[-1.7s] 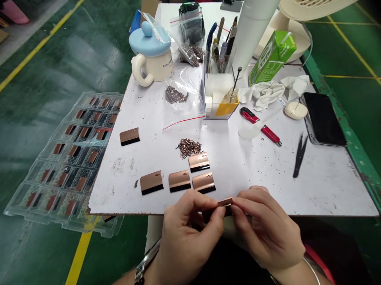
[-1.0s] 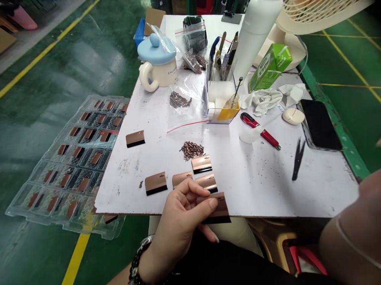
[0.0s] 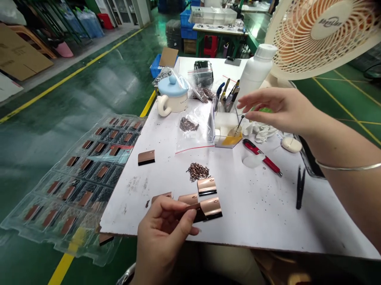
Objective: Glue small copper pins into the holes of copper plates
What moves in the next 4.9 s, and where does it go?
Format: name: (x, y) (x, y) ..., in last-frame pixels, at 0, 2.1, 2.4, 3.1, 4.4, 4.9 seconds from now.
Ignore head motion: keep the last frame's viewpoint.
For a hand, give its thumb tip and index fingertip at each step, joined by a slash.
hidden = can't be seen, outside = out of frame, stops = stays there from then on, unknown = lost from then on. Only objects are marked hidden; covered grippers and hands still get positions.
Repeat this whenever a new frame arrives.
copper plate with black edge: (194, 212) hidden (211, 246) (207, 231) outside outside
thin metal applicator rod with black handle: (238, 127) hidden (261, 110) (253, 110) (243, 124) (243, 124)

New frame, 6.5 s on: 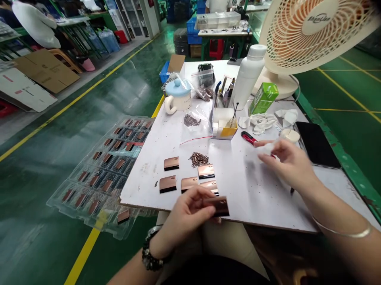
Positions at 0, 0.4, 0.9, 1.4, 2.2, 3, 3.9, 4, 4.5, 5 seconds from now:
small white glue bottle with needle tip: (266, 150) (305, 193) (287, 195) (283, 201) (280, 201) (285, 204) (314, 170) (279, 161) (248, 145) (248, 145)
left hand: (216, 208)/(213, 200) (224, 204)/(217, 201) (226, 211)/(218, 203) (225, 213)/(217, 203) (226, 210)/(219, 202) (225, 210)/(218, 203) (225, 211)/(217, 203) (225, 210)/(217, 203) (225, 210)/(217, 205) (224, 213)/(217, 207)
right hand: (260, 155)/(273, 157) (331, 201)/(300, 192) (295, 194)/(289, 194) (283, 200)/(280, 201) (283, 201)/(275, 203) (285, 204)/(284, 214) (318, 171)/(323, 171) (276, 163)/(290, 161) (253, 150)/(269, 140) (212, 162)/(208, 164)

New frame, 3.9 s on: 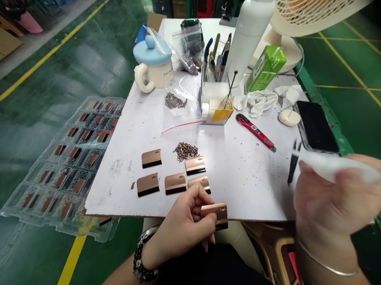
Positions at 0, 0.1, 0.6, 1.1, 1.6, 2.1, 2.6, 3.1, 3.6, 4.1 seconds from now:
copper plate with black edge: (215, 216) (215, 217) (215, 215) (214, 217) (213, 216) (204, 213) (201, 212) (197, 212) (222, 227) (226, 240)
small white glue bottle with needle tip: (336, 167) (285, 153) (244, 133) stops
small copper pin: hidden hidden hidden hidden (202, 155) hidden hidden hidden (236, 230) (234, 239)
left hand: (219, 217)/(209, 208) (219, 217)/(209, 208) (219, 217)/(209, 211) (218, 221)/(210, 214) (219, 217)/(208, 212) (204, 212)/(197, 205) (201, 211)/(193, 204) (198, 210)/(189, 203) (226, 224)/(219, 219) (228, 239)/(223, 231)
right hand: (342, 169)/(346, 167) (281, 155)/(300, 153) (253, 139)/(276, 127) (202, 155)/(197, 157) (205, 155)/(202, 155) (206, 155)/(207, 158) (205, 156)/(205, 158) (217, 155)/(218, 161) (248, 235)/(242, 237) (248, 238)/(242, 245)

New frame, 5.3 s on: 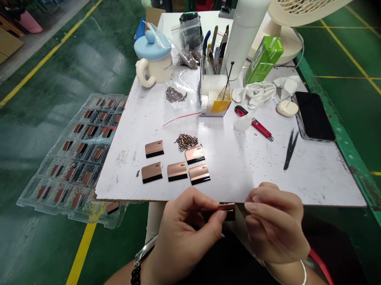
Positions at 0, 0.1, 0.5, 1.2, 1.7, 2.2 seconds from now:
copper plate with black edge: (220, 212) (221, 212) (223, 207) (191, 196) (177, 183) (181, 187)
thin metal applicator rod with black handle: (228, 79) (228, 79) (228, 79) (228, 79) (227, 77) (250, 66)
left hand: (223, 213)/(218, 213) (222, 214)/(218, 214) (217, 218)/(222, 215) (187, 200)/(188, 200) (170, 193)/(176, 195) (171, 207)/(176, 217)
right hand: (252, 213)/(247, 209) (245, 213)/(241, 206) (237, 211)/(234, 206) (251, 161)/(252, 150) (232, 71)/(226, 70) unknown

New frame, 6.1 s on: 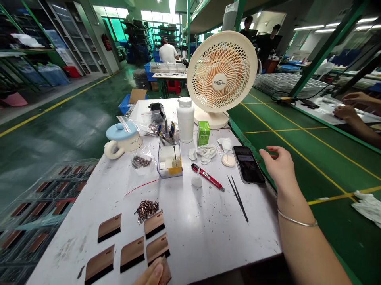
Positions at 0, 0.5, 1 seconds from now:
right hand: (261, 150)/(266, 149) (249, 155)/(250, 150) (248, 156)/(249, 151)

